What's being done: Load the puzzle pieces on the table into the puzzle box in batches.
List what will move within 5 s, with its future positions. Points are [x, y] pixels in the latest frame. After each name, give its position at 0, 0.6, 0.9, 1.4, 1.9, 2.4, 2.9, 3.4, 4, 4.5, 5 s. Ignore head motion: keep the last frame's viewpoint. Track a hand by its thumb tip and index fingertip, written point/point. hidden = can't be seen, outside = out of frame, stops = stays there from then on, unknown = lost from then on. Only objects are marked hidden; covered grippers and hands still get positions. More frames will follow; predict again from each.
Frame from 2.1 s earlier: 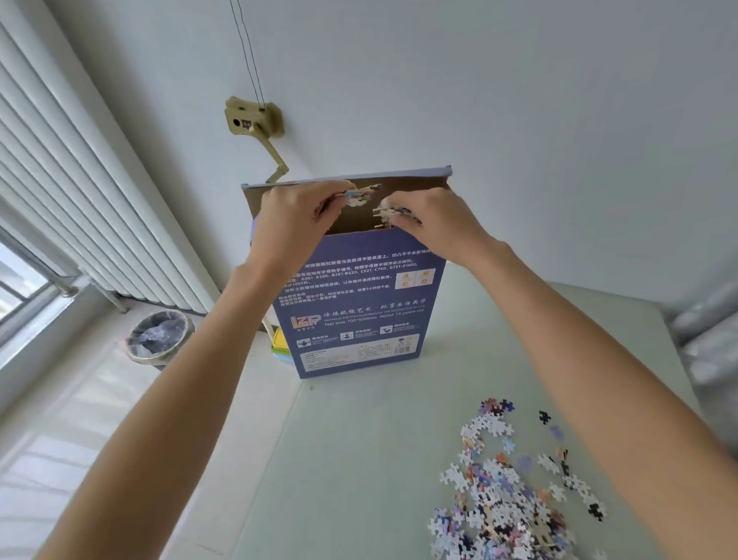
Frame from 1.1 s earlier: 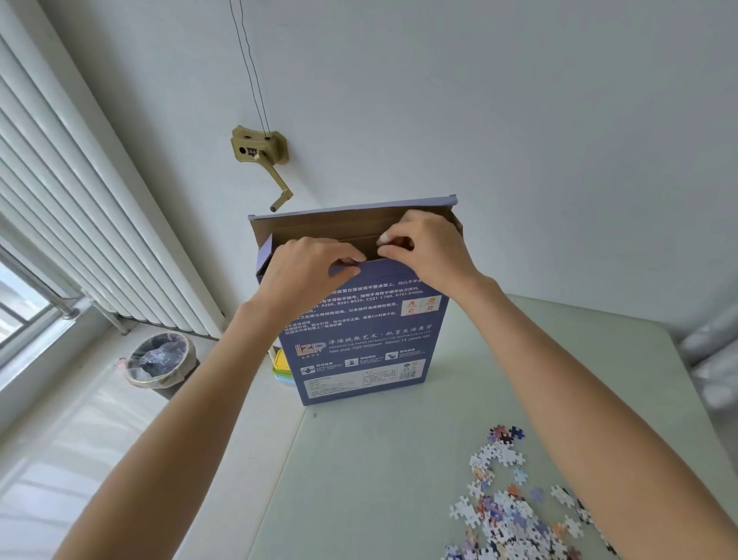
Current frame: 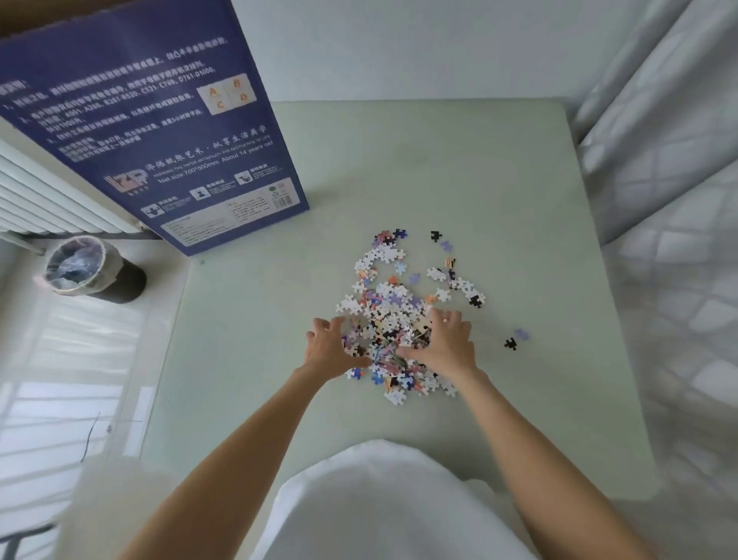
handful of puzzle pieces: hidden [361, 340] [362, 346] [356, 329] [312, 245] outside outside outside hidden hidden hidden
handful of puzzle pieces: hidden [406, 324] [415, 322] [424, 320] [391, 234] outside outside hidden hidden hidden hidden
left hand: [371, 361]/[345, 316] [375, 363]/[364, 328] [373, 358]/[366, 334] [359, 331]/[352, 340] [318, 243]/[320, 237] outside outside [64, 2]/outside outside [323, 260]/[316, 231] [380, 341]/[370, 291]
right hand: [395, 349]/[430, 309] [393, 335]/[404, 309] [405, 326]/[413, 302] [420, 324]/[421, 311] [380, 246]/[382, 234] outside outside outside outside [385, 269]/[384, 246] [376, 334]/[393, 292]

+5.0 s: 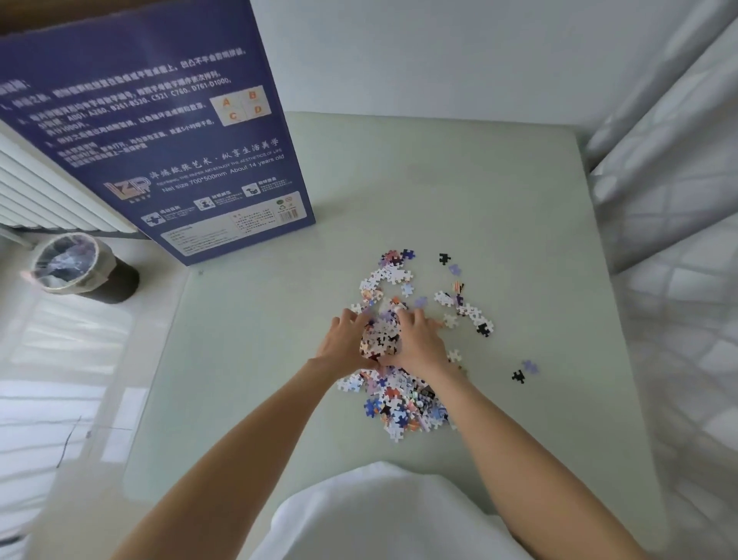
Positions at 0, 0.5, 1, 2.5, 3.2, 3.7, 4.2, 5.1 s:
handful of puzzle pieces: [370, 339] [369, 336] [365, 335] outside [76, 11] hidden hidden hidden
handful of puzzle pieces: [391, 335] [389, 333] [403, 332] [282, 63] outside hidden hidden hidden
pile of loose puzzle pieces: [399, 369] [399, 369] [399, 369] [399, 369] [399, 369] [399, 369] [399, 369] [411, 382]
left hand: [382, 366]/[375, 312] [378, 348]/[368, 318] [370, 341]/[367, 320] outside [73, 6]/outside [70, 14]/outside [265, 201]/[276, 189] [399, 402]/[399, 329]
right hand: [379, 358]/[398, 314] [378, 347]/[391, 315] [395, 338]/[403, 313] [265, 74]/[271, 56] outside outside [358, 218]/[352, 213] [408, 414]/[421, 343]

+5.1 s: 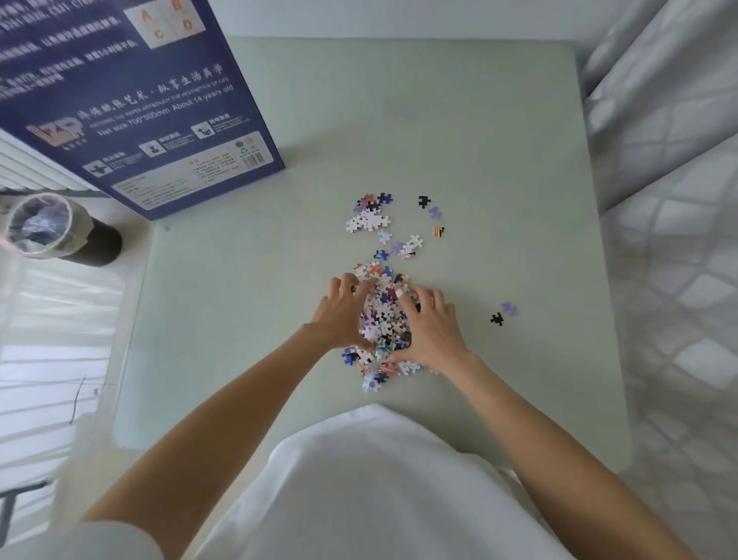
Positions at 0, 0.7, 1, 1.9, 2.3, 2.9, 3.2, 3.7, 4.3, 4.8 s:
handful of puzzle pieces: [371, 316] [364, 304] [369, 303] [372, 289] [329, 285] outside outside outside outside hidden
handful of puzzle pieces: [399, 318] [401, 308] [419, 299] [432, 298] [414, 274] outside outside outside outside hidden
left hand: [377, 349]/[376, 277] [368, 313]/[366, 283] [374, 309]/[369, 283] [378, 297]/[378, 279] [338, 292]/[338, 277] outside outside outside outside outside
right hand: [386, 360]/[398, 290] [391, 320]/[399, 289] [414, 304]/[426, 283] [424, 305]/[427, 288] [400, 283]/[403, 258] outside outside outside outside outside

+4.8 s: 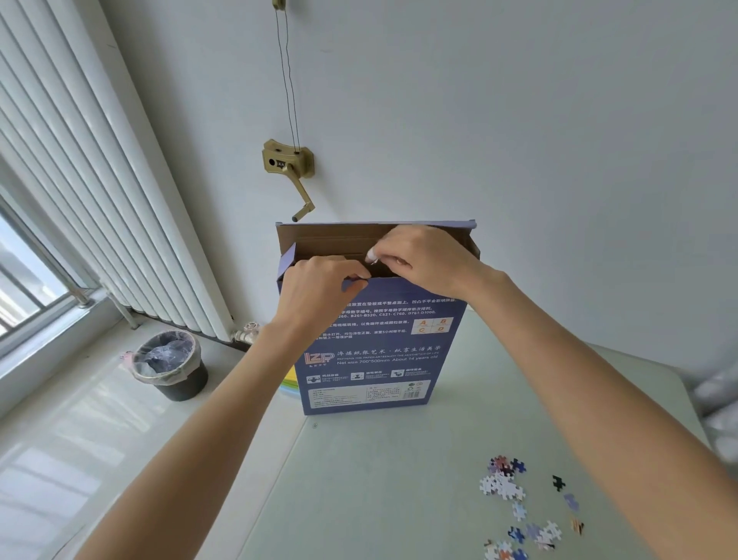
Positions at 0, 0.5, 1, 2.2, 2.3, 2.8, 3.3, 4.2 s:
handful of puzzle pieces: hidden hidden hidden outside outside outside outside [464, 541]
handful of puzzle pieces: hidden hidden hidden outside outside outside outside [546, 543]
pile of loose puzzle pieces: [511, 545] [511, 545] [511, 545] outside outside outside stops
left hand: [363, 277]/[368, 275] [357, 279]/[365, 274] [447, 399]/[454, 393] outside outside outside outside [467, 547]/[475, 528]
right hand: [382, 255]/[369, 256] [391, 265]/[384, 264] [521, 452]/[512, 436] outside outside outside outside [525, 557]/[534, 539]

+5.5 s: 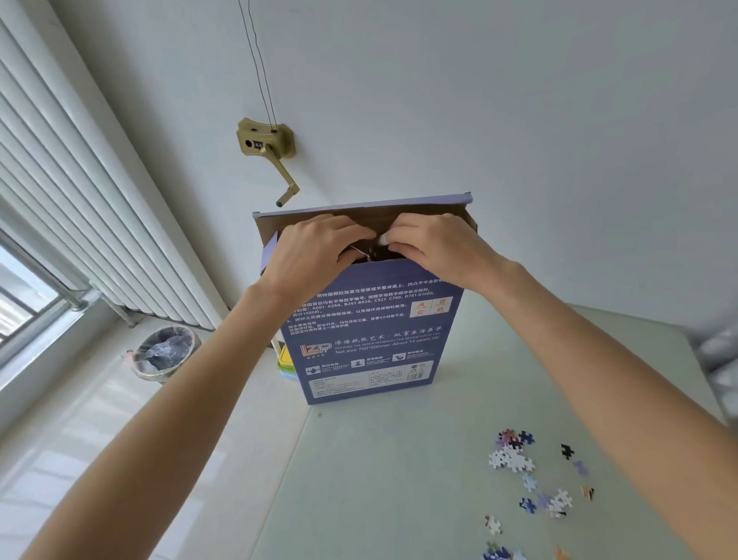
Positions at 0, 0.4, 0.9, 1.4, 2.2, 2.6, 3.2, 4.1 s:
pile of loose puzzle pieces: [503, 550] [503, 550] [503, 550] [503, 550] outside outside outside outside
left hand: [358, 250]/[371, 233] [340, 243]/[365, 226] [438, 372]/[449, 368] [525, 470]/[515, 428] outside/[528, 539] outside/[468, 551] outside outside/[483, 527]
right hand: [391, 242]/[381, 241] [394, 245]/[379, 243] [519, 419]/[509, 412] [602, 526]/[607, 490] outside/[579, 550] outside outside outside/[497, 522]

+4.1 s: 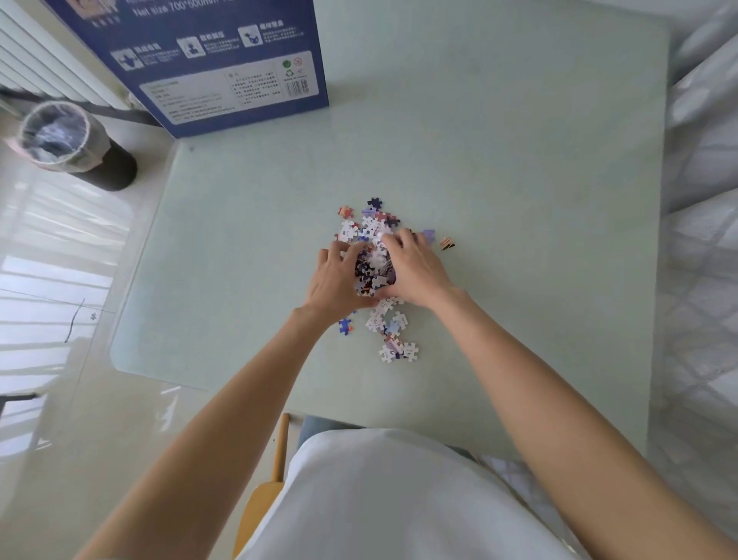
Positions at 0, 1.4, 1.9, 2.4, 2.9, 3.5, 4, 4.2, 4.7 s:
handful of puzzle pieces: [364, 268] [355, 257] [255, 88] outside outside outside hidden hidden hidden
handful of puzzle pieces: [384, 264] [421, 257] [409, 144] outside outside hidden hidden hidden hidden
pile of loose puzzle pieces: [376, 283] [384, 257] stops
left hand: [380, 300]/[365, 238] [359, 261]/[360, 252] [254, 101]/[256, 72] outside outside outside outside outside [272, 131]/[285, 129]
right hand: [373, 295]/[382, 234] [409, 260]/[413, 246] [386, 148]/[391, 132] outside outside outside outside outside [379, 181]/[376, 161]

